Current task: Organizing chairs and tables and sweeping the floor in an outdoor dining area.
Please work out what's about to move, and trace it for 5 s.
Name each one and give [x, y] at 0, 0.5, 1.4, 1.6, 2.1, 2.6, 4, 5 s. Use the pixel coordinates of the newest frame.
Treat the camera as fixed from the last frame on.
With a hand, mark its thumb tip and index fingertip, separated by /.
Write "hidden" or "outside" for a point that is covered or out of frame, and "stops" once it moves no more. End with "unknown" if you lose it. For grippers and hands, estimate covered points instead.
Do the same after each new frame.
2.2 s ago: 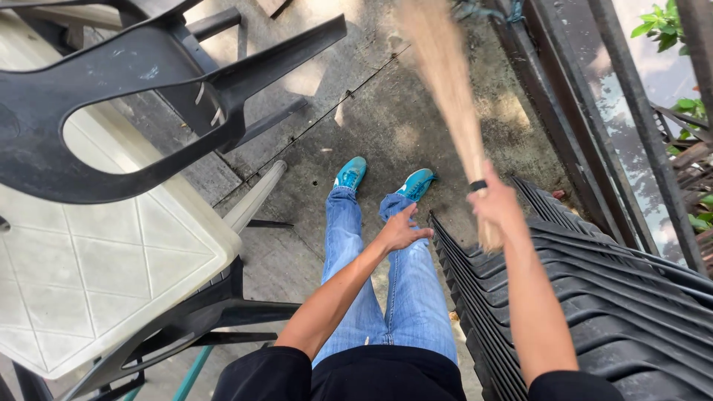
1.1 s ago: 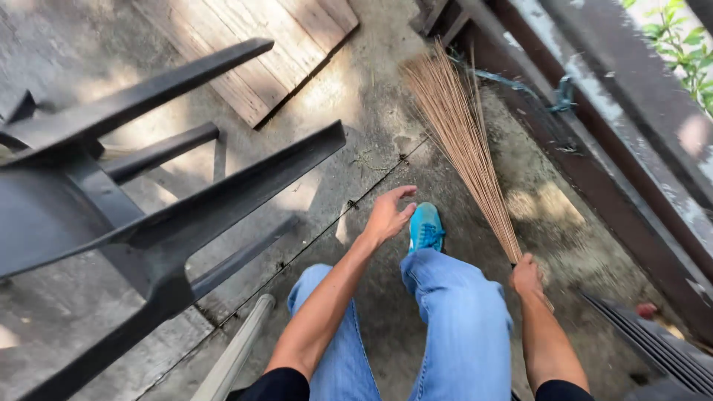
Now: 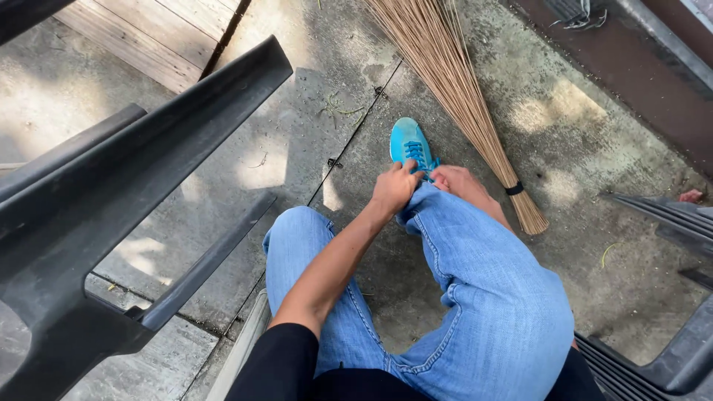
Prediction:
left hand: [414, 179]/[427, 168] [408, 179]/[414, 172] [400, 165]/[405, 169] [367, 149]/[362, 147] [417, 189]/[411, 168] [423, 165]/[415, 172] [403, 152]/[401, 142] [379, 155]/[386, 165]
right hand: [434, 189]/[433, 178] [434, 159]/[435, 161] [423, 182]/[428, 177] [430, 178]/[430, 177] [436, 164]/[426, 167] [430, 146]/[423, 152] [411, 146]/[408, 133] [448, 162]/[444, 165]

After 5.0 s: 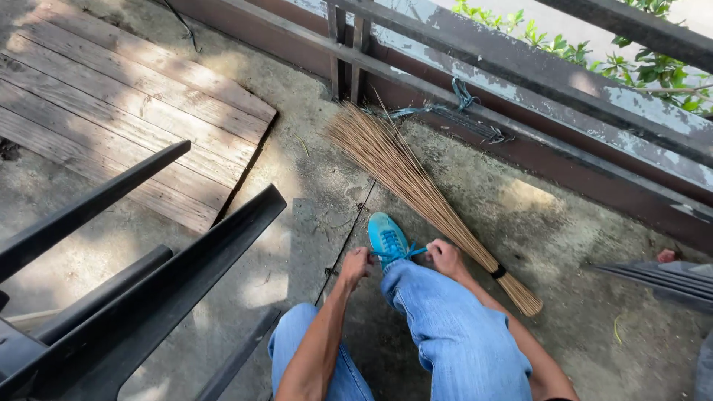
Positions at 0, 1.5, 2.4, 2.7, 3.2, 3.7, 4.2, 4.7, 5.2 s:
stick broom: [429, 200] [570, 275] [660, 298] [568, 282] [579, 182] [543, 132] [473, 147] [465, 143] [398, 249]
left hand: [370, 254]/[378, 262] [451, 309]/[446, 299] outside/[619, 389] outside/[596, 376] outside/[606, 329] [658, 300]/[571, 307] [585, 227]/[520, 246] [539, 206]/[499, 228] [485, 257]/[455, 279]
right hand: [430, 252]/[428, 255] outside/[650, 394] outside/[655, 376] [548, 365]/[561, 330] [624, 276]/[607, 228] [601, 207]/[583, 152] [579, 222]/[550, 164] [601, 201]/[554, 145] [492, 304]/[471, 283]

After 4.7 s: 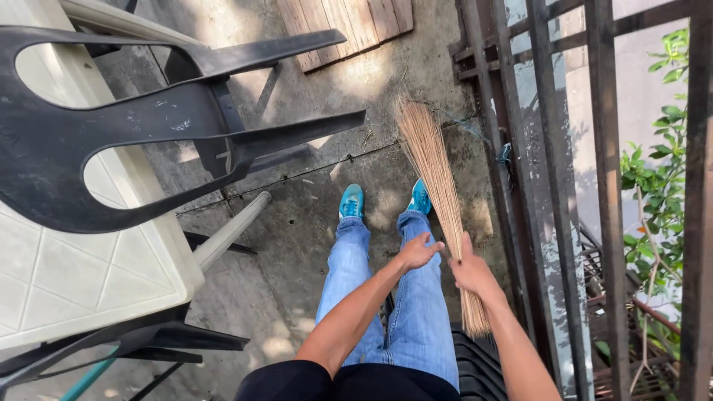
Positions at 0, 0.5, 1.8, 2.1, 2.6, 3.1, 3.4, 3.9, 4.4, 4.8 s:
stick broom: [443, 206] [389, 203] [437, 124] [390, 167] [439, 148] [424, 168] [431, 169] [451, 171] [396, 208] [393, 225]
left hand: [444, 243]/[430, 233] [411, 238]/[396, 232] [429, 200]/[412, 198] [421, 194]/[402, 192] [460, 204]/[440, 199] [474, 230]/[445, 212] [467, 224]/[445, 219] [471, 243]/[434, 226] [454, 258]/[416, 233] [428, 263]/[420, 262]
right hand: [451, 261]/[470, 234] [400, 250]/[402, 236] [435, 167]/[446, 138] [417, 210]/[415, 181] [443, 201]/[454, 195] [454, 223]/[456, 201] [447, 213]/[453, 216] [458, 228]/[476, 204] [434, 263]/[435, 229] [399, 272]/[400, 268]

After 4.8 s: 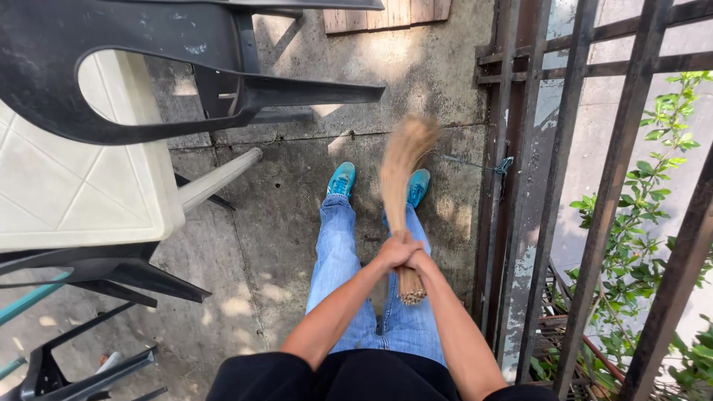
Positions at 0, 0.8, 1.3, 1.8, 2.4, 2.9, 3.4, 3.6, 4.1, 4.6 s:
stick broom: [394, 200] [374, 187] [466, 156] [385, 162] [375, 153] [456, 146] [415, 154] [447, 141] [470, 141] [463, 99]
black plastic chair: [195, 42] [195, 42] [195, 42] [195, 42] [195, 42] [195, 42] [195, 42] [195, 42] [188, 38] [231, 28]
left hand: [424, 244]/[414, 242] [399, 230]/[391, 229] [468, 229]/[444, 196] [437, 214]/[401, 198] [403, 196]/[395, 192] [321, 213]/[303, 199] [246, 205]/[214, 189] [134, 174]/[84, 165] outside [96, 16]/[111, 27]
right hand: [388, 249]/[389, 246] [368, 233]/[376, 215] [423, 216]/[434, 194] [403, 216]/[404, 188] [386, 192]/[396, 162] [446, 193]/[469, 170] [415, 185]/[426, 174] [449, 190]/[458, 175] [461, 190]/[486, 176] [449, 161]/[488, 134]

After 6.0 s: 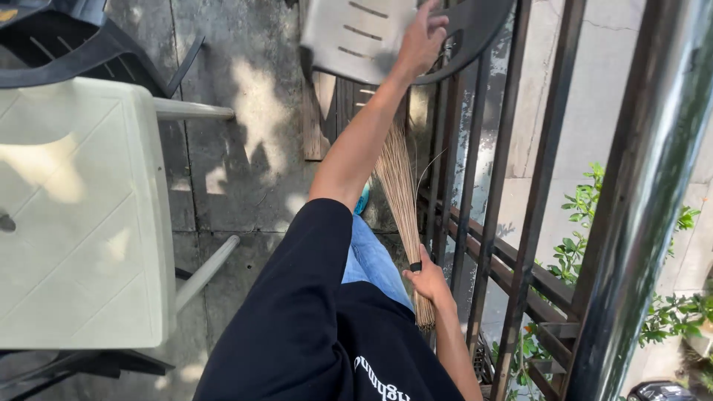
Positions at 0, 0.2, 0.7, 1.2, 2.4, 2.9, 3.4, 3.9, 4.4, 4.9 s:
stick broom: [404, 217] [397, 214] [333, 218] [370, 258] [294, 278] [338, 284] [310, 289] [292, 303] [352, 306] [264, 335]
black plastic chair: [407, 33] [426, 62] stops
left hand: [443, 29]/[438, 1] [397, 142]/[392, 121] [338, 270]/[327, 262] [381, 305]/[376, 288] [317, 312]/[311, 303] [346, 317]/[347, 313] [336, 338]/[325, 322] [300, 337]/[304, 329] [368, 352]/[354, 336] [293, 354]/[286, 349]
right hand: [406, 274]/[424, 244] [400, 256]/[415, 228] [343, 254]/[350, 231] [369, 298]/[380, 279] [314, 307]/[319, 283] [343, 313]/[348, 299] [326, 329]/[329, 308] [309, 330]/[314, 309] [364, 341]/[366, 323] [290, 352]/[287, 330]

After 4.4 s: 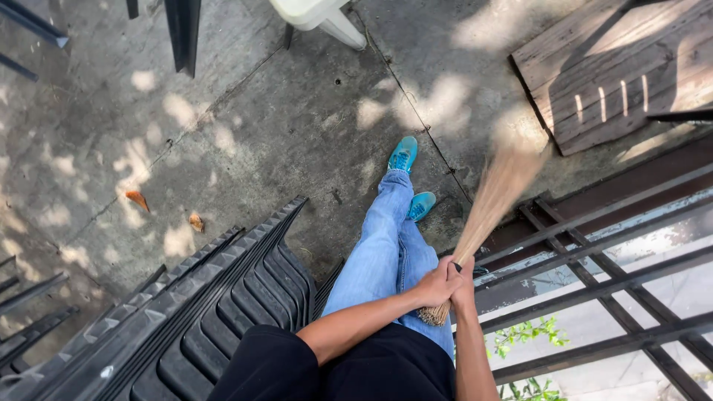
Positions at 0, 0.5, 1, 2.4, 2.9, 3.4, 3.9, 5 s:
stick broom: [481, 223] [376, 148] [374, 165] [452, 233] [447, 102] [488, 119] [516, 192] [480, 59]
left hand: [461, 275]/[448, 247] [394, 198]/[374, 184] [418, 199]/[427, 193] [475, 210]/[480, 199] [531, 66]/[504, 83] [553, 84]/[547, 87] [574, 162]/[560, 162] [558, 18]/[558, 25]
right hand: [447, 260]/[460, 248] [379, 192]/[391, 171] [411, 195]/[409, 184] [484, 212]/[467, 204] [525, 84]/[491, 69] [548, 90]/[528, 87] [578, 163]/[544, 158] [549, 43]/[525, 34]

